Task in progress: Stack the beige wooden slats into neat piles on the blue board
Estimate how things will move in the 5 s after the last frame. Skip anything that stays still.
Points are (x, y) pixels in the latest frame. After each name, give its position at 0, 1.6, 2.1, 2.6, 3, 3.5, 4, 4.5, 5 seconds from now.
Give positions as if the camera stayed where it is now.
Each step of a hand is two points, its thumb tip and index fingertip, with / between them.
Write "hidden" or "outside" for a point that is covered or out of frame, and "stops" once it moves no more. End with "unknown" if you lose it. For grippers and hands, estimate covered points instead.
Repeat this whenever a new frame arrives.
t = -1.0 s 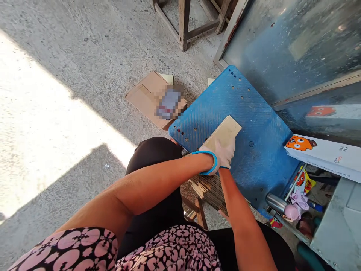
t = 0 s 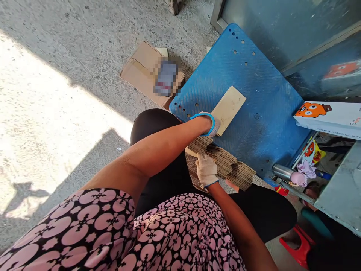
beige wooden slat: (195, 154) hidden (246, 127) (235, 119) (229, 113) (232, 110) (237, 112) stops

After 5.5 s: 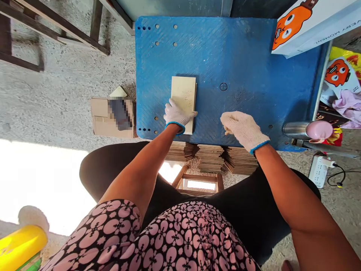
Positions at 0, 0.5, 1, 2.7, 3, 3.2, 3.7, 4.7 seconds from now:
beige wooden slat: (183, 103) (185, 115) (185, 115) (185, 115) (185, 115) (185, 115) (185, 115) hidden
beige wooden slat: hidden hidden hidden (181, 181) (174, 188) (172, 170) (201, 143) (179, 108)
left hand: (194, 115)/(172, 101) (183, 174)/(180, 160) (185, 186)/(180, 164) (167, 174)/(170, 173) (164, 170)/(166, 172) unknown

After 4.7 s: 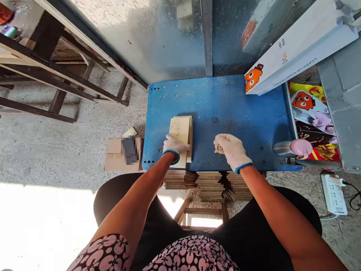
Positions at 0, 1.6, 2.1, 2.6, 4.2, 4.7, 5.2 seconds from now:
beige wooden slat: hidden hidden hidden hidden (189, 181) (197, 157) (189, 146)
left hand: (190, 149)/(170, 138) (186, 183)/(175, 166) (189, 213)/(179, 186) (185, 205)/(182, 190) (178, 156)/(179, 145) (211, 179)/(182, 154) (201, 160)/(180, 145)
right hand: (216, 139)/(215, 141) (209, 144)/(213, 148) (207, 146)/(211, 149) (207, 147)/(212, 151) (193, 174)/(191, 176) (204, 150)/(202, 151) (209, 139)/(211, 142)

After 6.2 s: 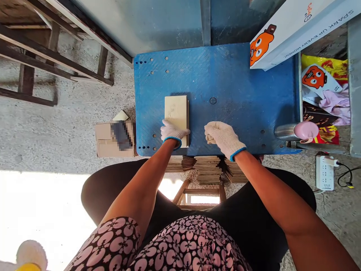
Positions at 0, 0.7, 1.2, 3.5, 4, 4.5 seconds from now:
beige wooden slat: hidden hidden hidden (190, 173) (192, 145) (171, 123)
left hand: (189, 133)/(164, 122) (182, 179)/(176, 166) (183, 194)/(177, 171) unknown
right hand: (204, 127)/(206, 132) (202, 128)/(206, 132) (201, 128)/(206, 132) (190, 143)/(191, 143) (199, 132)/(201, 136) (206, 122)/(206, 126)

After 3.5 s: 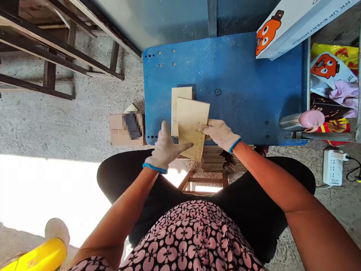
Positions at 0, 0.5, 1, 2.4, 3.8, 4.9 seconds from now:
beige wooden slat: (192, 129) (195, 118) (177, 105) (184, 108) stops
beige wooden slat: hidden hidden hidden hidden (186, 163) (183, 149)
right hand: (194, 129)/(195, 129) (203, 119)/(204, 123) (209, 110)/(210, 114) (206, 116)/(208, 121) (204, 119)/(208, 125) (187, 148)/(186, 147)

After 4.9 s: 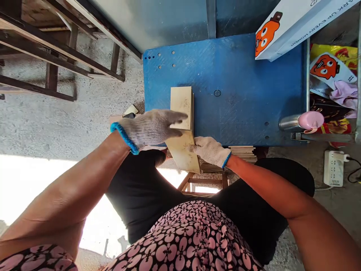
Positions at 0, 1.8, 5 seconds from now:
beige wooden slat: (183, 151) (180, 110) (175, 119)
right hand: (187, 149)/(185, 148) (204, 117)/(204, 122) unknown

